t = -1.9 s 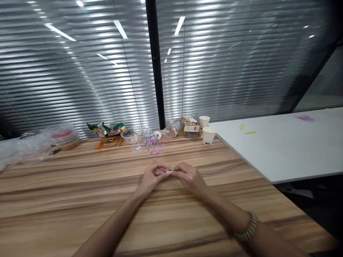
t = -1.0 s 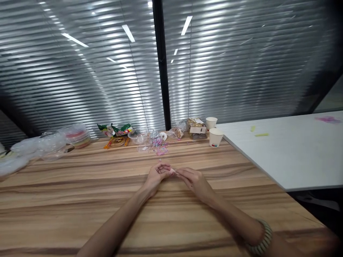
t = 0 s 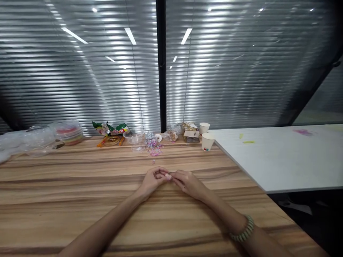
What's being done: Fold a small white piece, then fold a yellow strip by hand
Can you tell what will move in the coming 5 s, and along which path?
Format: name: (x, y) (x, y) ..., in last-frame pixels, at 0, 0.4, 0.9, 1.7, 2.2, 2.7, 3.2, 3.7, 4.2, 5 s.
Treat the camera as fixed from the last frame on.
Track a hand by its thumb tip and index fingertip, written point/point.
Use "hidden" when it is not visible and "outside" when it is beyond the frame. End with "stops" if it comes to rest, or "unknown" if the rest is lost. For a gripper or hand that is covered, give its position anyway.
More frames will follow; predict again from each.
small white folded piece: (168, 176) (167, 181) (170, 174) (170, 174) (169, 175) (169, 176) (167, 177) (168, 198) (163, 174) (166, 172)
left hand: (171, 179)/(169, 173) (175, 186)/(175, 175) (174, 177)/(170, 172) (172, 177)/(172, 177) (171, 178)/(168, 178) (171, 178)/(167, 177) (171, 179)/(167, 181) (169, 199)/(166, 196) (164, 172)/(161, 168) (162, 171)/(158, 166)
right hand: (173, 179)/(168, 180) (175, 183)/(168, 183) (175, 177)/(169, 179) (173, 176)/(170, 177) (171, 178)/(169, 181) (173, 178)/(169, 179) (171, 181)/(169, 183) (172, 201)/(171, 205) (164, 175)/(165, 186) (168, 171)/(169, 182)

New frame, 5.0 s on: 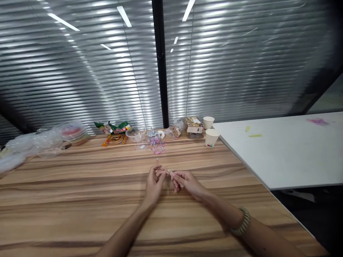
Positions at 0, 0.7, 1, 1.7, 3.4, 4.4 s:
small white folded piece: (170, 173) (169, 175) (168, 176) (169, 175) (30, 178) hidden
left hand: (165, 172)/(162, 167) (172, 177)/(171, 180) (171, 178)/(169, 174) (168, 178)/(166, 173) (96, 179)/(95, 178) (161, 166)/(164, 162)
right hand: (172, 174)/(173, 183) (174, 179)/(173, 187) (172, 182)/(171, 188) (175, 173)/(173, 176) (175, 176)/(175, 180) (262, 145)/(257, 139)

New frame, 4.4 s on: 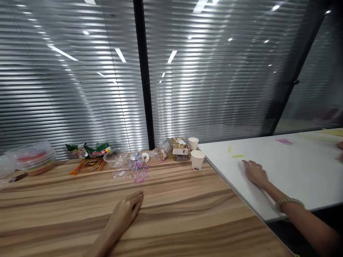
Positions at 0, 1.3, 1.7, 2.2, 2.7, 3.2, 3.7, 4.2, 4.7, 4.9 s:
long yellow strip: (237, 156) (233, 171) (163, 186) (159, 188) (156, 190) (154, 193) (153, 198) (165, 198) (165, 202) (164, 204)
short yellow strip: (230, 149) (236, 173) (164, 174) (159, 181) (155, 184) (155, 184) (155, 196) (161, 194) (160, 196) (160, 198)
left hand: (141, 200)/(146, 194) (143, 199)/(142, 200) (140, 205)/(141, 208) (142, 210)/(142, 211) (143, 212)/(144, 210) (141, 208)/(142, 209) (141, 208)/(143, 210) (133, 201)/(136, 205) (131, 205)/(131, 206) (127, 203)/(127, 205)
right hand: (247, 168)/(242, 162) (239, 179)/(231, 175) (163, 181)/(163, 179) (159, 191)/(159, 190) (156, 192)/(157, 195) (153, 191)/(151, 194) (154, 204)/(157, 210) (157, 201)/(157, 202) (156, 199)/(156, 203) (154, 198)/(154, 204)

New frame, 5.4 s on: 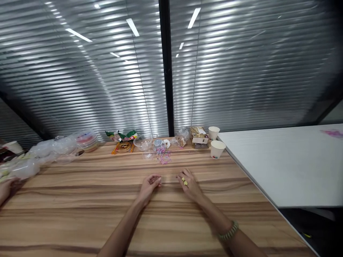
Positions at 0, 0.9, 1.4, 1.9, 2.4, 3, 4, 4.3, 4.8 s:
long yellow strip: (186, 183) (178, 190) (174, 192) (174, 193) (174, 192) (175, 192) (179, 187) stops
short yellow strip: (183, 179) (177, 188) (173, 189) (173, 190) (174, 189) hidden (178, 185) stops
left hand: (162, 178)/(161, 177) (171, 184)/(169, 183) (169, 184)/(168, 184) (168, 186)/(170, 185) (168, 185)/(172, 185) (164, 182)/(167, 183) (164, 183)/(169, 182) (170, 186)/(172, 181) (170, 184)/(172, 185)
right hand: (180, 177)/(176, 179) (175, 189)/(169, 187) (173, 188)/(168, 187) (173, 188)/(170, 187) (173, 187)/(172, 188) (174, 189)/(171, 187) (175, 183)/(172, 184) stops

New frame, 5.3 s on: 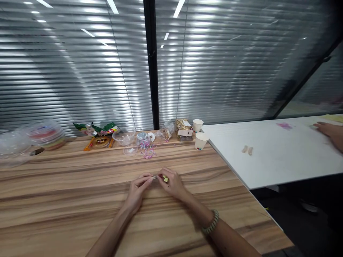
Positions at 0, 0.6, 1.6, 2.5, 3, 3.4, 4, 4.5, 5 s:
long yellow strip: (166, 180) (164, 184) (170, 177) (168, 181) (167, 176) (163, 188) hidden hidden hidden
short yellow strip: (164, 176) (162, 181) (174, 170) (172, 175) (156, 181) (155, 181) (154, 181) (152, 184) (152, 181)
small pink bead with loop: (154, 177) (152, 180) (148, 176) (151, 184) (152, 184) (151, 184) (152, 185) (152, 188) (152, 185)
left hand: (152, 180)/(154, 181) (152, 181)/(153, 185) (148, 179)/(150, 173) (153, 184)/(154, 179) (155, 185)/(155, 175) (155, 183)/(156, 180) (154, 183)/(154, 180) (152, 187)/(154, 181) (154, 184)/(154, 186)
right hand: (159, 177)/(158, 179) (156, 182)/(154, 184) (168, 166)/(165, 173) (162, 174)/(165, 178) (157, 177)/(156, 177) (157, 184)/(156, 183) (157, 185)/(153, 185) (155, 187)/(152, 190) (157, 183)/(152, 184)

